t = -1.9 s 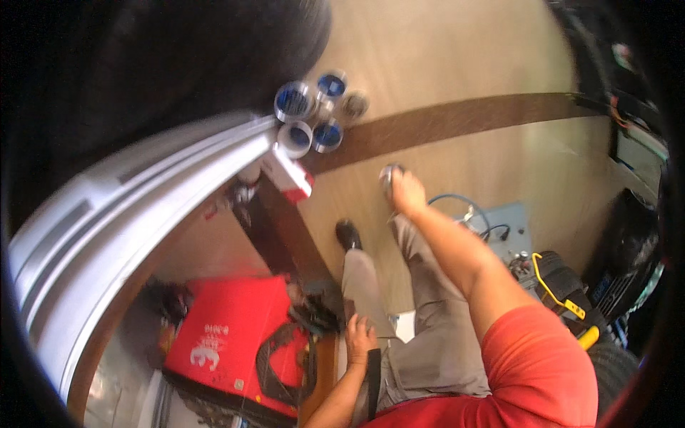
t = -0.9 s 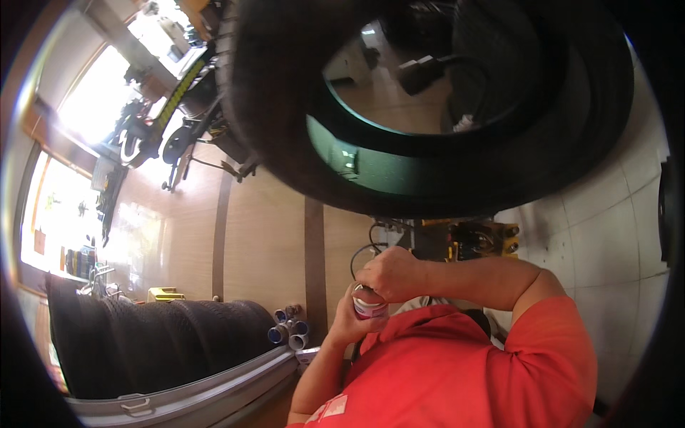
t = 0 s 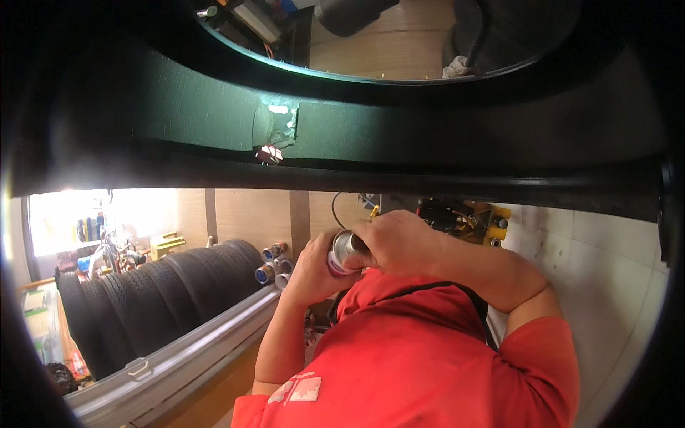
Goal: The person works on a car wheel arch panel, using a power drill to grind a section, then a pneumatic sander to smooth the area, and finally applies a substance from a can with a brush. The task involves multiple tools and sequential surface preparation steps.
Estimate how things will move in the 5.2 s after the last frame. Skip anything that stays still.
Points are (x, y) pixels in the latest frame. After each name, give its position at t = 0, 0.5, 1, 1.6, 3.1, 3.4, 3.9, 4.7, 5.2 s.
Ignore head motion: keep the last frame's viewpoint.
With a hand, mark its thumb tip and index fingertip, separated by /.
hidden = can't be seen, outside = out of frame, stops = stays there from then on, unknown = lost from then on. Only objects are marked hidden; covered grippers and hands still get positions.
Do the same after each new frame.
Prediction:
metal can with white and red label: (344, 254) (345, 248) (339, 232) (331, 224) (230, 301) (234, 297) (242, 290) (252, 290) (258, 286)
metal screw cap with brush: (359, 243) (358, 237) (371, 200) (386, 180) (302, 110) stops
left hand: (360, 275)/(344, 232) (361, 267)/(342, 222) (362, 251)/(330, 210) (356, 239)/(322, 205) (246, 307)/(211, 278) (252, 302)/(216, 272) (267, 292)/(224, 266) (279, 292)/(237, 269) (285, 286)/(242, 263)
right hand: (364, 261)/(358, 241) (361, 253)/(349, 232) (382, 215)/(366, 187) (388, 194)/(382, 168) (291, 112)/(301, 106) (293, 114)/(306, 105) (293, 108)/(304, 103) (295, 111)/(305, 106) (287, 114)/(301, 113)

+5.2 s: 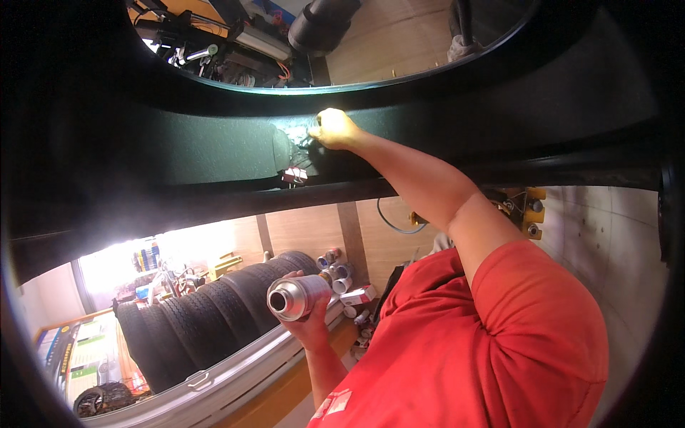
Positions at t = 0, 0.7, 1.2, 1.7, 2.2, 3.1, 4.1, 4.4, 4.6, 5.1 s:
metal can with white and red label: (300, 296) (302, 295) (305, 295) (306, 296) (311, 291) (312, 291) (312, 287) stops
metal screw cap with brush: (318, 123) (312, 123) (315, 125) (311, 124) (311, 122) (315, 138) (315, 124) (313, 123) (319, 123) (315, 129)
left hand: (324, 295)/(284, 278) (326, 296)/(285, 279) (331, 295)/(289, 278) (330, 295)/(290, 280) (337, 292)/(296, 276) (338, 291)/(298, 278) (337, 289)/(297, 274) (338, 288)/(298, 273) stops

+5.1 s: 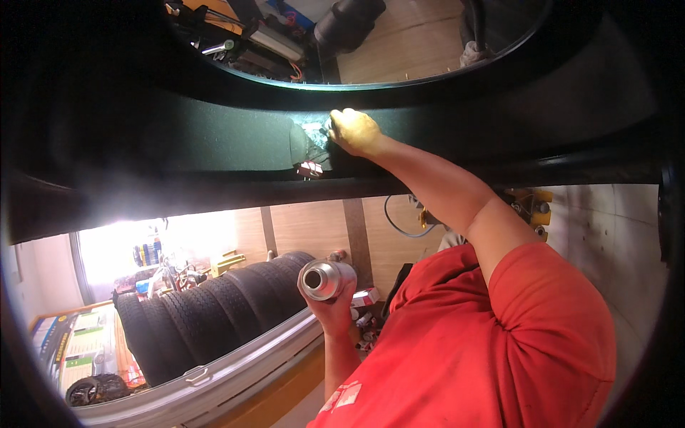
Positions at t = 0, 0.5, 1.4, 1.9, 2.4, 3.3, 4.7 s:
metal can with white and red label: (327, 279) (325, 264) (326, 244) (340, 235) (342, 230) (350, 231) (241, 329)
metal screw cap with brush: (331, 126) (333, 127) (360, 150) (352, 232) (367, 196) (369, 205) (337, 125)
left hand: (354, 281)/(309, 264) (352, 266)/(309, 252) (341, 248)/(310, 236) (350, 242)/(323, 223) (361, 235)/(328, 220) (372, 237)/(337, 220) (248, 344)/(214, 320)
right hand: (331, 133)/(338, 125) (330, 134)/(340, 126) (362, 160)/(361, 145) (364, 239)/(348, 226) (373, 208)/(367, 187) (378, 215)/(361, 197) (332, 130)/(338, 118)

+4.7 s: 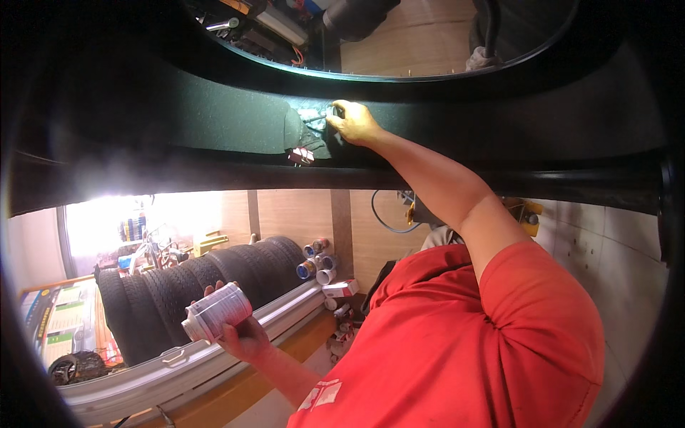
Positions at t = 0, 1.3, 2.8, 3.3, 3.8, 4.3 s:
metal can with white and red label: (218, 312) (237, 294) (252, 285) stops
left hand: (224, 328)/(192, 301) (250, 302)/(217, 279) (269, 292)/(230, 269) (272, 288)/(232, 266) (273, 288)/(233, 267) (271, 285)/(241, 262)

